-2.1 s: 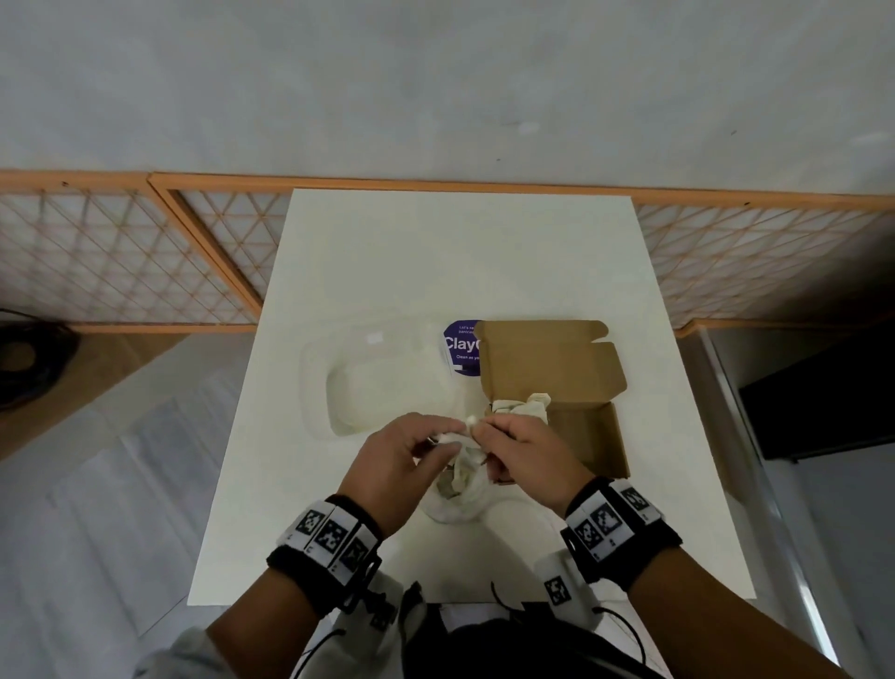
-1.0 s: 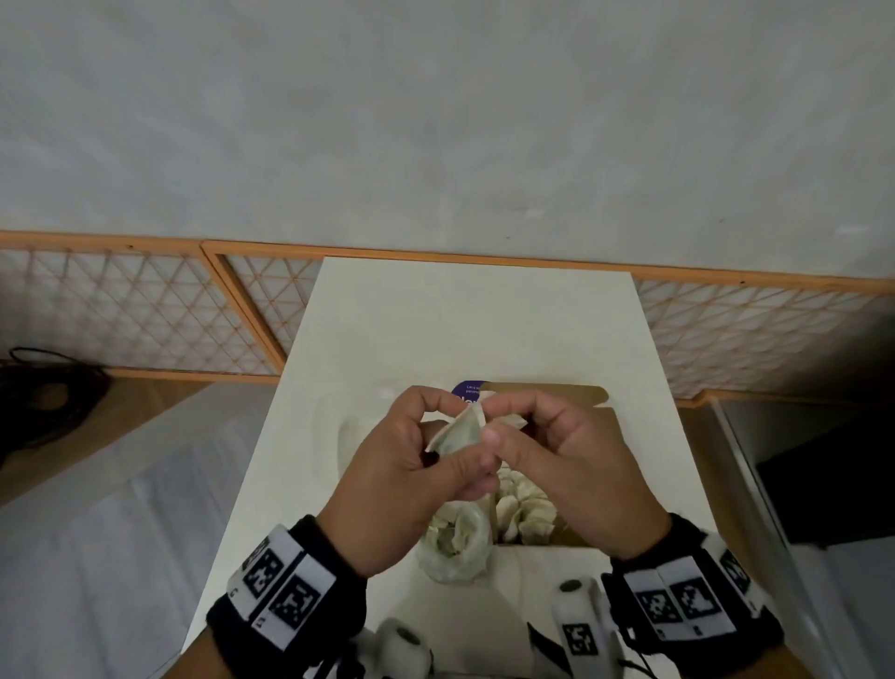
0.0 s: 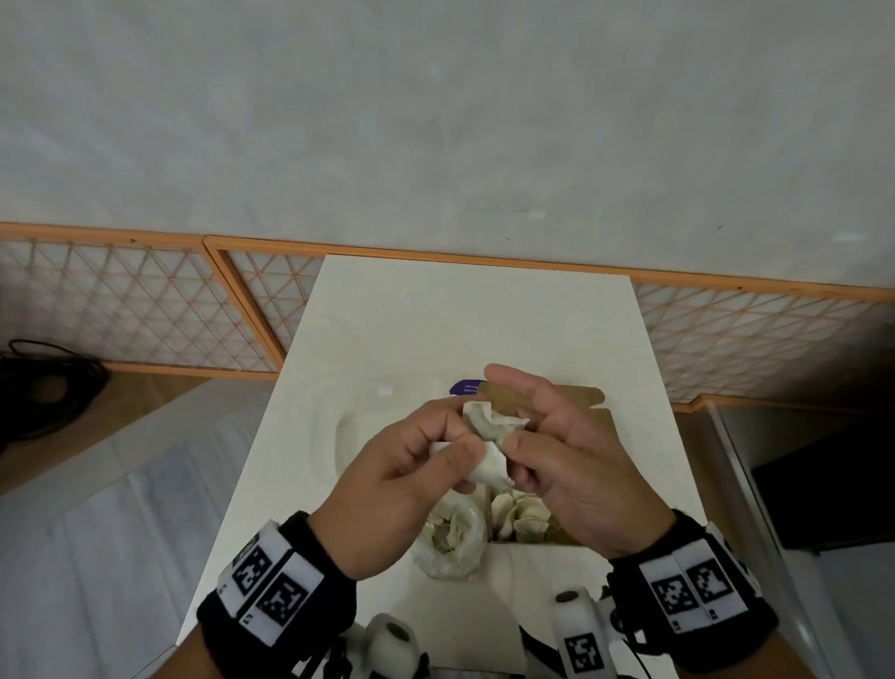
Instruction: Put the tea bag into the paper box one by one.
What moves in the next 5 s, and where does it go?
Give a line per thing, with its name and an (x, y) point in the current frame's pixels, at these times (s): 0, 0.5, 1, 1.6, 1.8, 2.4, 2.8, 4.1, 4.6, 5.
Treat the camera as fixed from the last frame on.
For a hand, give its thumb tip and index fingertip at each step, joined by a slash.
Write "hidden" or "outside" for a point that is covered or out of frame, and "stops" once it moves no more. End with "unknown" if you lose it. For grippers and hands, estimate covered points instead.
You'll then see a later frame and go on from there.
white tea bag: (482, 466) (485, 481) (479, 478) (463, 473) (448, 459) (398, 497) (380, 526) (429, 544) (447, 519) (450, 507)
white tea bag: (492, 421) (487, 428) (483, 446) hidden hidden hidden hidden hidden hidden hidden
white tea bag: hidden hidden hidden hidden hidden hidden hidden (465, 494) (472, 478) (459, 459)
left hand: (471, 442)/(466, 471) (476, 462)/(473, 479) (474, 468)/(477, 477) (463, 455)/(461, 461) (458, 436)/(449, 426) (397, 482)/(389, 490) (381, 513)/(376, 519) (432, 524)/(424, 525) (442, 502)/(444, 503) (443, 487)/(447, 487)
right hand: (505, 446)/(486, 374) (512, 409)/(503, 432) (493, 422)/(492, 454) (492, 432)/(470, 436) (465, 456)/(464, 459) (463, 512)/(444, 507) (448, 518)/(444, 522) (483, 474)/(474, 483) (499, 459)/(487, 470) (490, 461)/(463, 451)

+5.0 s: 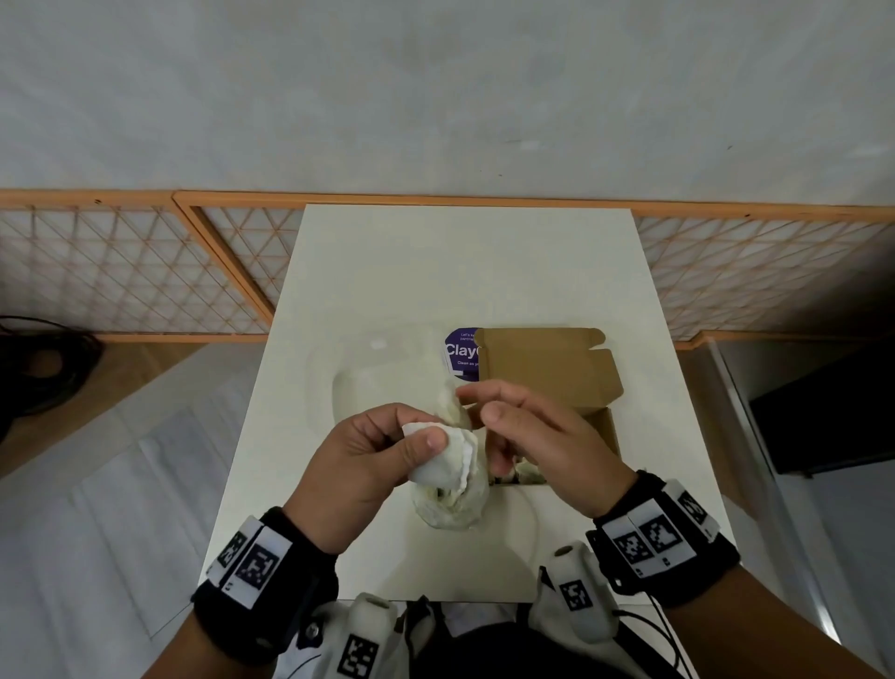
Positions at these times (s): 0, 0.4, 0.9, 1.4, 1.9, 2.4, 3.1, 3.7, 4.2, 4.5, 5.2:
white tea bag: (445, 456) (452, 442) (498, 429) (501, 410) (486, 402) (529, 423) (559, 418) (560, 411) stops
white tea bag: (453, 407) (497, 391) (510, 373) (506, 362) hidden hidden hidden hidden hidden hidden hidden
white tea bag: hidden hidden hidden hidden hidden hidden hidden hidden hidden (455, 449) (491, 442)
left hand: (437, 437)/(442, 436) (443, 421)/(448, 422) (484, 422)/(491, 421) (483, 385)/(495, 385) (482, 398)/(481, 388) (482, 438)/(483, 425) (451, 485)/(447, 482) (438, 483)/(438, 484) (421, 490)/(419, 472) (429, 495)/(422, 478) (474, 438)/(489, 391)
right hand: (486, 408)/(457, 399) (511, 389)/(513, 398) (532, 373)/(521, 374) (527, 381)/(503, 369) (491, 419)/(476, 398) (537, 425)/(530, 423) (568, 419)/(571, 427) (511, 430)/(508, 426) (452, 479)/(454, 480) (465, 445)/(467, 451) (496, 419)/(498, 429)

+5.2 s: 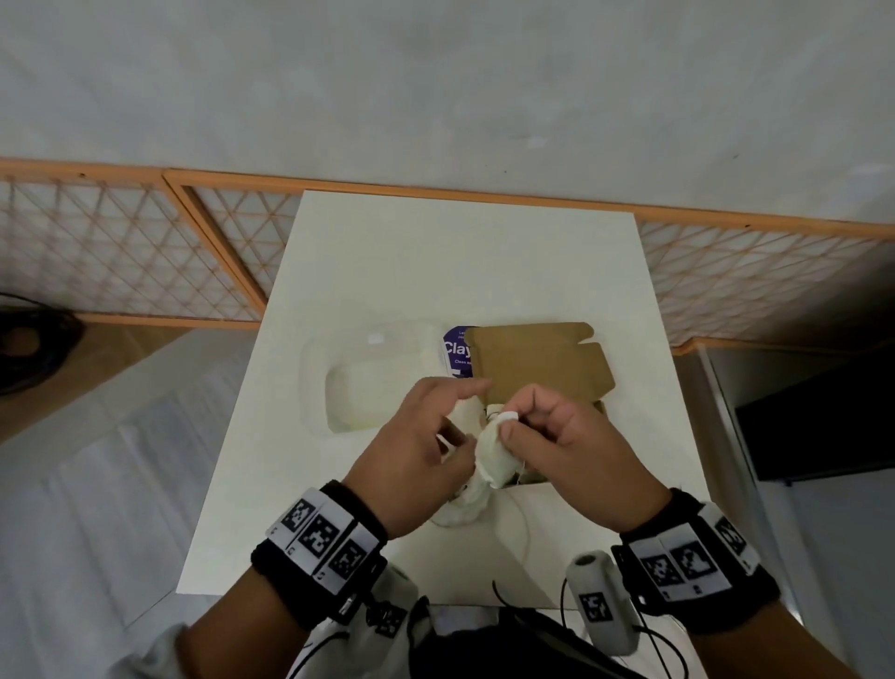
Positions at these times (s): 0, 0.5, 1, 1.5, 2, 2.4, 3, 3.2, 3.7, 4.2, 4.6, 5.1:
white tea bag: (496, 449) (559, 408) (581, 370) (641, 371) (606, 464) (614, 439) (674, 323) (643, 313) (596, 374) (640, 303) (596, 309) (549, 353)
white tea bag: hidden (497, 447) (535, 440) (465, 408) (531, 428) (560, 391) (538, 380) (602, 378) (569, 317) (555, 403) (581, 378) (519, 357)
left hand: (478, 444)/(496, 397) (502, 430)/(502, 442) (517, 408)/(553, 418) (449, 377)/(475, 404) (524, 402)/(527, 414) (553, 369)/(570, 335) (547, 344)/(532, 377) (602, 348)/(591, 371) (576, 282)/(577, 303) (556, 372)/(554, 390) (574, 356)/(572, 357) (525, 330)/(515, 313)
right hand: (502, 426)/(504, 437) (575, 382)/(559, 390) (590, 330)/(579, 348) (658, 340)/(644, 354) (558, 408)/(536, 365) (576, 364)/(549, 384) (692, 308)/(654, 264) (678, 282)/(658, 267) (601, 356)/(587, 352) (699, 289)/(652, 282) (619, 300)/(627, 296) (553, 348)/(555, 342)

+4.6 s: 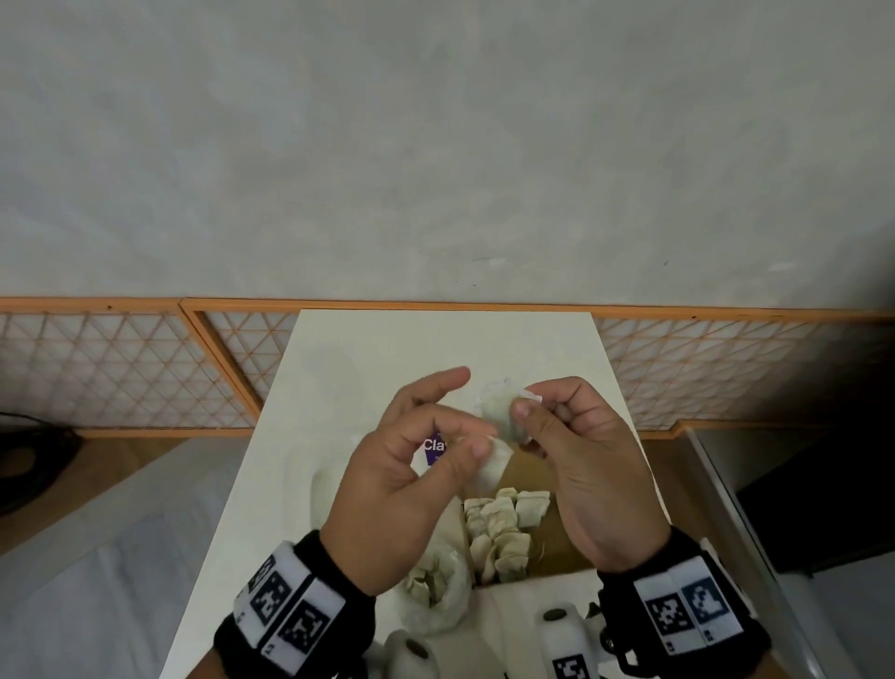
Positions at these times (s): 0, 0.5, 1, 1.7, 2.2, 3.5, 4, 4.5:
white tea bag: (505, 410) (474, 447) hidden hidden hidden hidden hidden hidden
white tea bag: (488, 466) (450, 452) (384, 512) (368, 555) (361, 547) (498, 546) (501, 560) (477, 521)
left hand: (479, 449)/(483, 450) (451, 430)/(446, 416) (378, 495)/(383, 495) (360, 535)/(369, 537) (354, 526)/(366, 525) (507, 531)/(519, 532) (501, 546)/(514, 549) (512, 514)/(523, 513)
right hand: (521, 402)/(527, 399) (478, 443)/(479, 437) (451, 573)/(450, 581) (422, 545)/(443, 572) (441, 535)/(444, 549) (560, 415)/(556, 421) (549, 464)/(533, 452) (528, 488)/(519, 506)

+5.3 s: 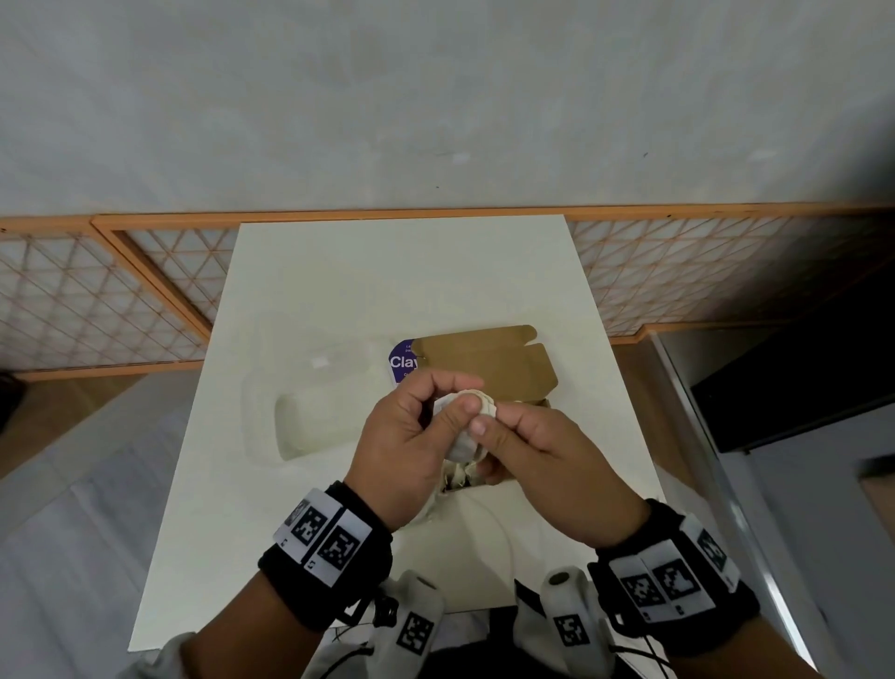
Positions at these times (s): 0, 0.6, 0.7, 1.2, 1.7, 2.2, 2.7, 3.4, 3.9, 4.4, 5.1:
white tea bag: (466, 426) (471, 443) (484, 435) (514, 448) (500, 431) stops
white tea bag: hidden hidden hidden hidden hidden hidden hidden (404, 482) (424, 445) (433, 443) (411, 439)
left hand: (472, 397)/(477, 387) (446, 399)/(469, 402) (442, 410)/(454, 417) (387, 500)/(389, 509) (383, 506)/(384, 512) (389, 492)/(392, 485) (388, 497)/(401, 487) (369, 449)/(370, 457) (348, 391)/(352, 404) (344, 358)/(353, 368) (375, 405)/(356, 384)
right hand: (480, 423)/(460, 434) (471, 436)/(457, 453) (487, 428)/(490, 451) (517, 447)/(522, 456) (506, 430)/(509, 429) (484, 450)/(484, 445) (415, 483)/(409, 482) (399, 489)/(399, 458) (399, 452)/(397, 439) (434, 415)/(399, 418) (413, 426)/(410, 430)

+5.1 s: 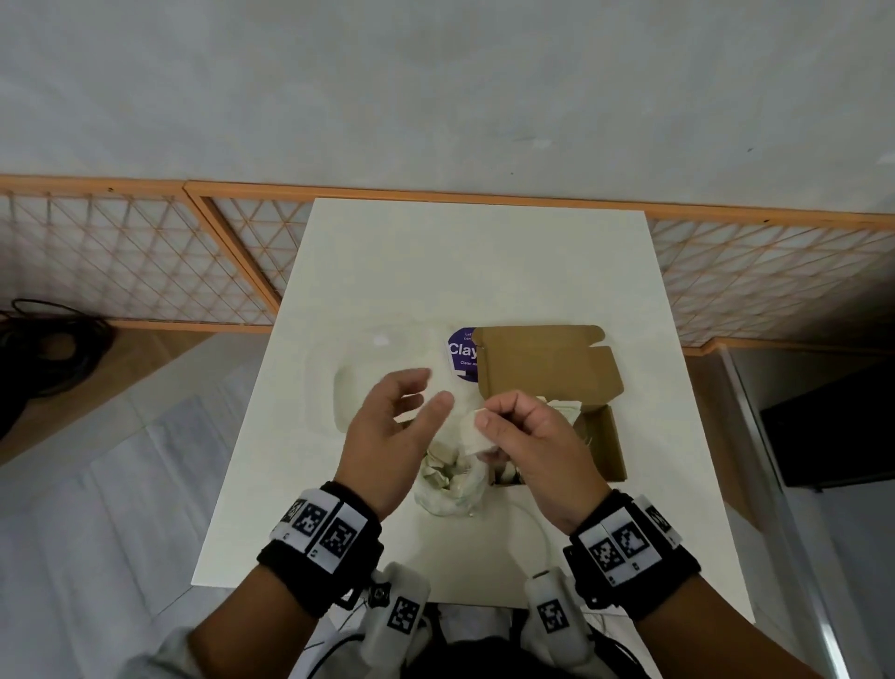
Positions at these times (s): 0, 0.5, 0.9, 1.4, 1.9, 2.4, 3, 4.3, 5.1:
white tea bag: (475, 431) (413, 422) (375, 465) (371, 466) (445, 454) (486, 401) (489, 403) (532, 466) (512, 424)
white tea bag: hidden hidden hidden (435, 453) (488, 415) (505, 371) hidden hidden hidden
white tea bag: hidden hidden hidden hidden hidden hidden hidden (445, 457) (478, 416)
left hand: (445, 393)/(425, 368) (396, 403)/(404, 414) (363, 444)/(369, 453) (360, 445)/(364, 456) (440, 429)/(439, 445) (478, 375)/(481, 382) (483, 383)/(485, 389) (446, 446)/(449, 454) (463, 394)/(470, 405)
right hand: (480, 418)/(476, 421) (459, 410)/(452, 404) (437, 470)/(450, 480) (442, 457)/(450, 468) (512, 396)/(507, 425) (525, 381)/(509, 378) (494, 399)/(485, 395) (539, 458)/(540, 462) (511, 400)/(500, 410)

